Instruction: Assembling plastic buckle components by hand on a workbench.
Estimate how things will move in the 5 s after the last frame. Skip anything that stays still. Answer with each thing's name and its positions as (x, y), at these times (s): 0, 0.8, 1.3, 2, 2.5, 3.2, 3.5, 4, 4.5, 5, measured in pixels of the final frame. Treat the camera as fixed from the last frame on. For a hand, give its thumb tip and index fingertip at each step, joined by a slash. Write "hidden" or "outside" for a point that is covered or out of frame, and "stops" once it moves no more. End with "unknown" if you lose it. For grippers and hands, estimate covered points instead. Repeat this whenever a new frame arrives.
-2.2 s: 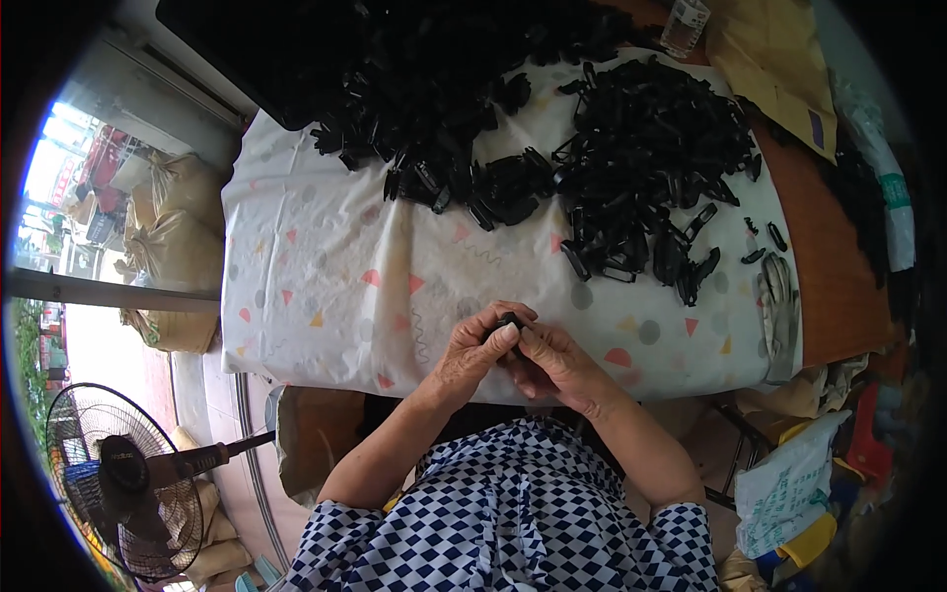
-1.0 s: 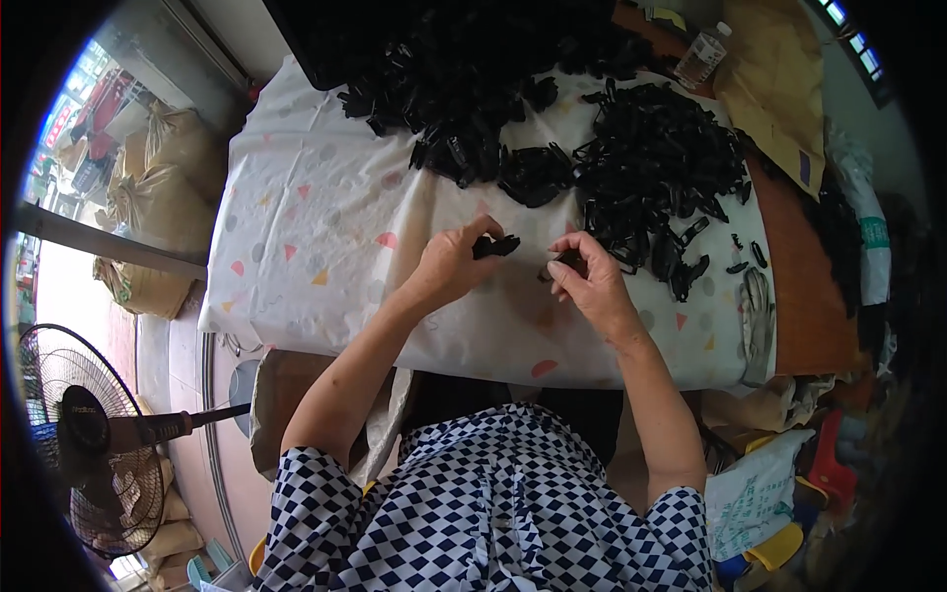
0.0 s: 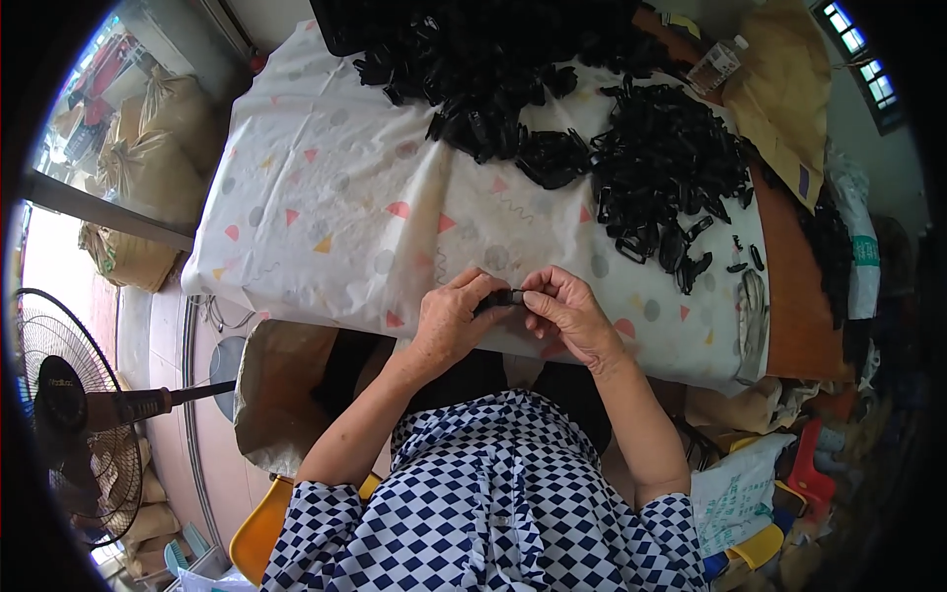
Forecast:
black plastic buckle body: (496, 299) (500, 327) (479, 349) (458, 371) (411, 387) hidden hidden hidden hidden hidden
black plastic buckle frame: (519, 297) (514, 323) (489, 346) (455, 385) (416, 403) hidden hidden hidden hidden hidden
black plastic buckle body: hidden hidden hidden hidden hidden hidden hidden (529, 188) (479, 236) (502, 274)
left hand: (503, 313)/(502, 289) (495, 337)/(495, 315) (482, 361)/(479, 339) (457, 380)/(457, 359) (414, 401)/(423, 381) (341, 327)/(333, 304) (504, 199)/(523, 172) (513, 195)/(526, 182) (489, 248)/(494, 240) (506, 289)/(510, 266)
right hand: (528, 294)/(526, 289) (518, 322)/(528, 325) (496, 344)/(506, 344) (468, 361)/(443, 364) (419, 405)/(407, 407) (512, 310)/(514, 300) (621, 267)/(633, 249) (640, 253)/(652, 240) (619, 251)/(627, 238) (623, 233)/(627, 220)

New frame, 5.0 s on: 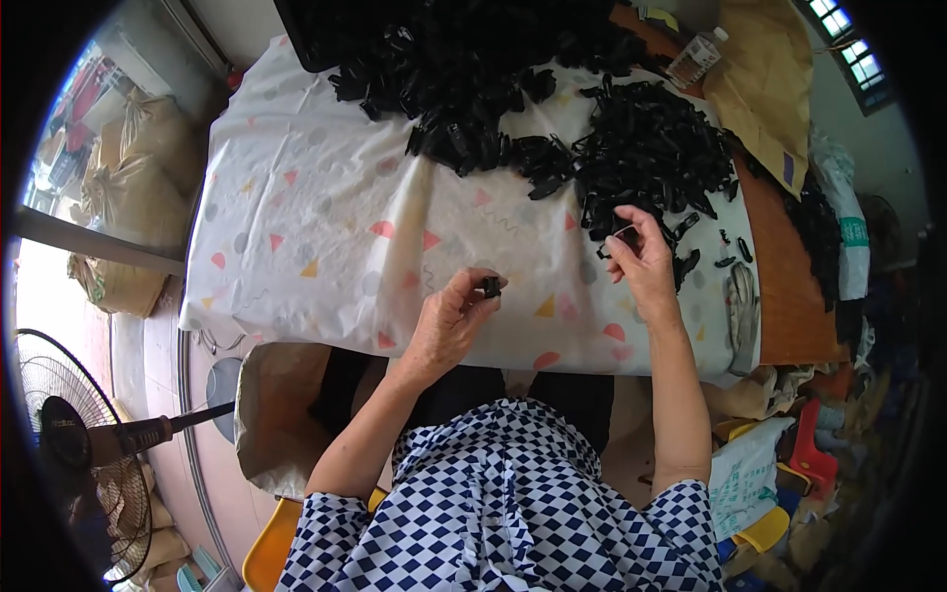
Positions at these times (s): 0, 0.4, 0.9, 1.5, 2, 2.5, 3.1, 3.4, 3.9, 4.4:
black plastic buckle body: (490, 287) (503, 302) (503, 309) (508, 331) (523, 324) (538, 280) hidden hidden hidden hidden
black plastic buckle frame: (618, 241) (540, 287) (534, 303) (521, 329) (534, 323) hidden hidden hidden hidden hidden
black plastic buckle body: (546, 189) (546, 189) (546, 189) (546, 189) (546, 189) (546, 189) (552, 199) (520, 244) (506, 293) (515, 325)
black plastic buckle frame: hidden hidden hidden hidden hidden hidden (591, 223) (582, 236) (533, 290) (528, 325)
left hand: (495, 302)/(497, 279) (505, 319)/(508, 295) (505, 326)/(508, 301) (499, 342)/(504, 318) (525, 342)/(525, 318) (559, 286)/(566, 283) (537, 210)/(535, 198) (528, 259)/(517, 231) (513, 309)/(513, 283) (512, 337)/(513, 318)
right hand: (610, 238)/(613, 224) (551, 282)/(551, 277) (534, 302)/(533, 291) (523, 328)/(528, 325) (536, 317)/(510, 319) (559, 292)/(531, 310) (590, 229)/(604, 216) (584, 238)/(582, 234) (546, 281)/(542, 278) (527, 323)/(531, 323)

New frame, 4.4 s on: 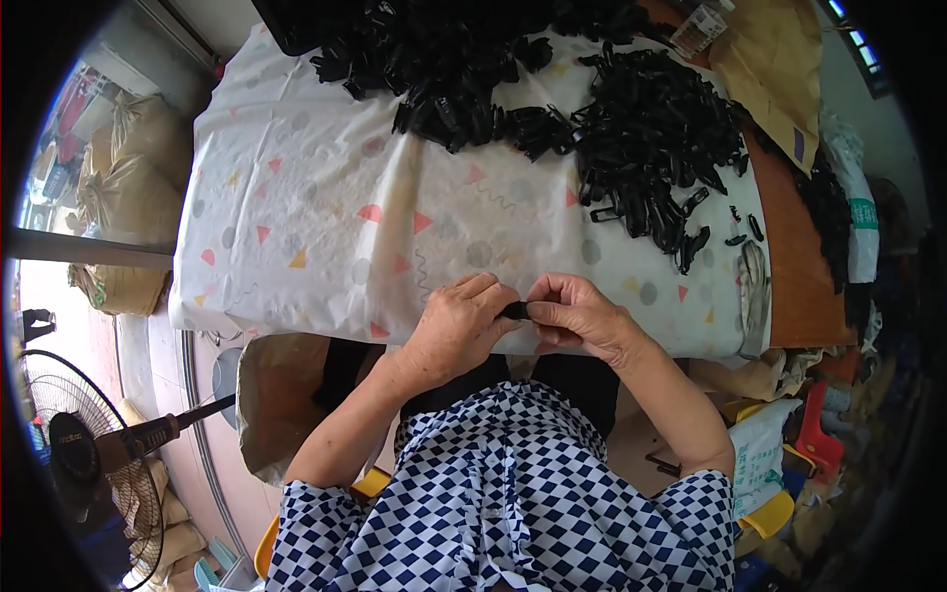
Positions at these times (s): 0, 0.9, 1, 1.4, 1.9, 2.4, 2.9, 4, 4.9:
black plastic buckle body: (513, 311) (553, 224) (531, 191) hidden hidden hidden hidden hidden hidden
black plastic buckle body: hidden hidden hidden (545, 154) (533, 174) (513, 197) (507, 268) (477, 339) (301, 391)
black plastic buckle frame: (605, 215) (605, 215) (605, 215) (601, 223) (595, 234) (570, 269) (532, 270) (488, 342) hidden
left hand: (510, 322)/(511, 302) (566, 223)/(566, 239) (547, 194)/(543, 196) (540, 165)/(543, 149) (500, 196)/(524, 179) (509, 210)/(515, 190) (504, 282)/(510, 256) (476, 351)/(488, 325) (313, 396)/(305, 377)
right hand: (527, 307)/(531, 307) (574, 243)/(550, 261) (566, 262)/(563, 241) (601, 231)/(599, 219) (612, 224)/(602, 210) (560, 267)/(574, 260) (544, 259)/(552, 258) (499, 357)/(451, 334) (494, 315)/(496, 281)

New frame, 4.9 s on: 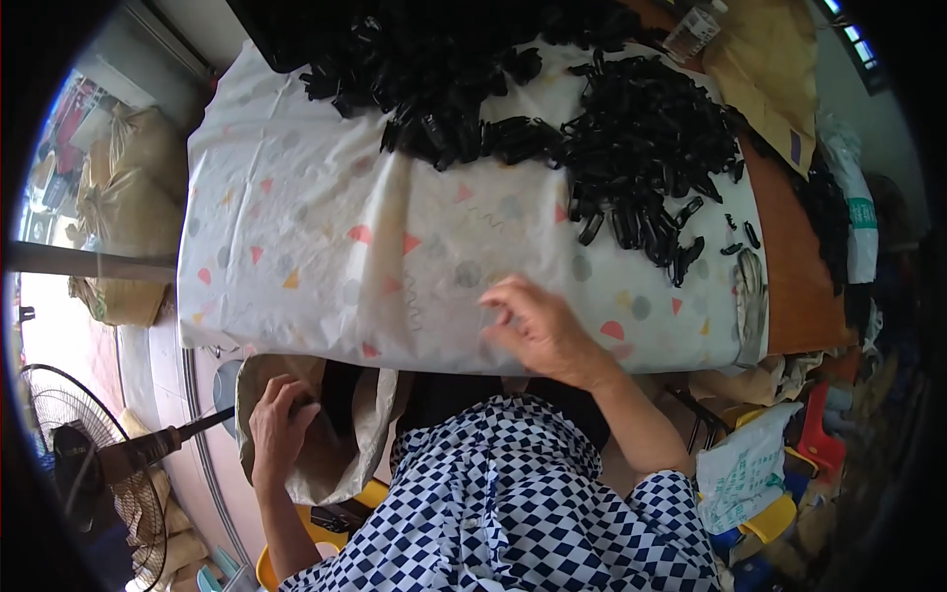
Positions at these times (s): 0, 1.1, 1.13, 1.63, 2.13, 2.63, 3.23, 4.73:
bunch of black buckle bodies: (518, 139) (504, 191) (501, 196) (483, 208) stops
black plastic buckle body: hidden hidden hidden (530, 265) (533, 302) (521, 309) (519, 330) hidden
black plastic buckle frame: (590, 228) (587, 252) (587, 254) (589, 291) (566, 300) (548, 310) (539, 330) hidden
black plastic buckle body: hidden (530, 207) (525, 211) (520, 226) stops
left hand: (312, 411)/(304, 393) (517, 219)/(519, 196) (515, 225)/(517, 201) (529, 286)/(520, 263) (537, 327)/(536, 296) (519, 324)/(527, 297) (508, 338)/(515, 315) (473, 273)/(472, 253)
right hand: (488, 335)/(489, 302) (584, 263)/(581, 240) (582, 267)/(581, 244) (573, 290)/(585, 281) (558, 295)/(566, 291) (558, 300)/(559, 295) (537, 328)/(545, 324) (628, 240)/(639, 234)

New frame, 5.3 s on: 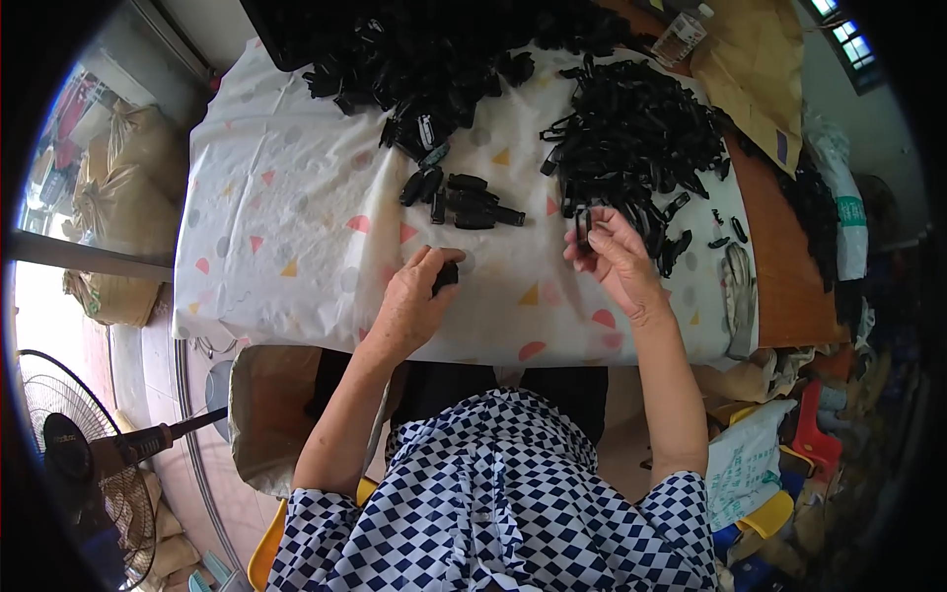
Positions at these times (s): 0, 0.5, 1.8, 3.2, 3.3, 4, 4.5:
black plastic buckle body: (445, 275) (473, 292) (507, 318) hidden hidden hidden hidden
black plastic buckle frame: (583, 228) (497, 295) (524, 318) hidden hidden hidden hidden
black plastic buckle body: (509, 216) (509, 216) (509, 216) hidden hidden (501, 280) (506, 289)
black plastic buckle frame: hidden hidden hidden (570, 199) (570, 200) (542, 275) (527, 291)
left hand: (455, 287)/(455, 257) (481, 308)/(478, 280) (502, 331)/(506, 308) (493, 224)/(505, 218) (498, 228)/(510, 221) (509, 294)/(508, 266) (510, 302)/(508, 281)
right hand: (589, 233)/(585, 223) (505, 294)/(500, 287) (519, 318)/(521, 318) (568, 209)/(586, 204) (570, 211)/(587, 205) (549, 276)/(539, 271) (533, 294)/(529, 296)

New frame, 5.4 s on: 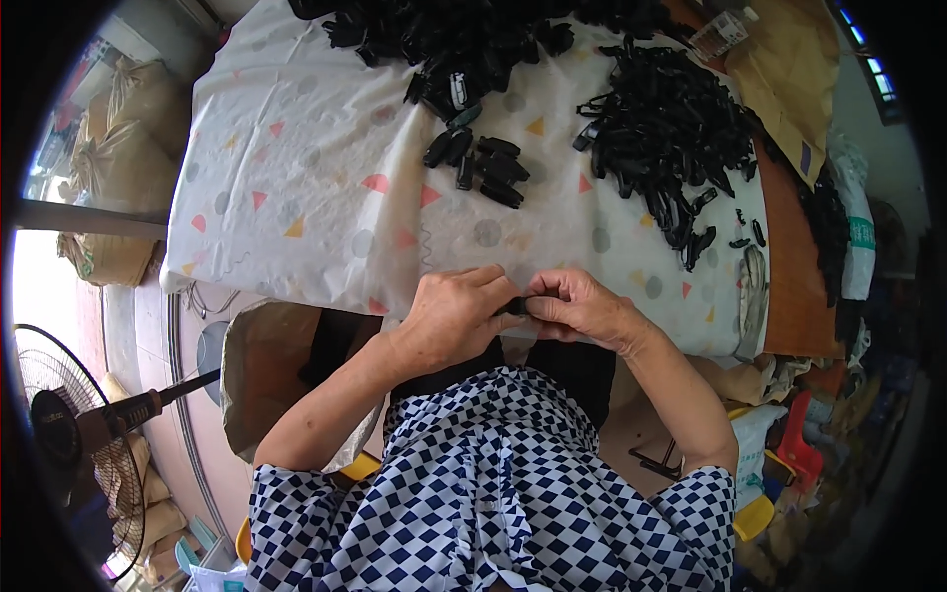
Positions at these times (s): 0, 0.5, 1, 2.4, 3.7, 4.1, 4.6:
black plastic buckle body: (513, 306) (424, 338) (312, 363) hidden hidden hidden hidden
black plastic buckle frame: (528, 305) (438, 348) hidden hidden hidden hidden hidden
black plastic buckle body: (466, 172) (466, 172) (466, 172) (454, 236) (469, 282) (475, 269) (491, 264)
black plastic buckle frame: hidden hidden hidden hidden (637, 170) (630, 186) (608, 213)
left hand: (507, 324)/(506, 298) (432, 356)/(438, 334) (330, 373)/(320, 357) (452, 245)/(452, 225) (480, 290)/(476, 267) (476, 282)/(481, 247) (485, 280)/(488, 252)
right hand: (526, 301)/(522, 307) (441, 343)/(411, 352) (438, 347)/(438, 300) (623, 190)/(633, 161) (638, 172)/(638, 159) (642, 192)/(638, 173) (620, 219)/(616, 208)

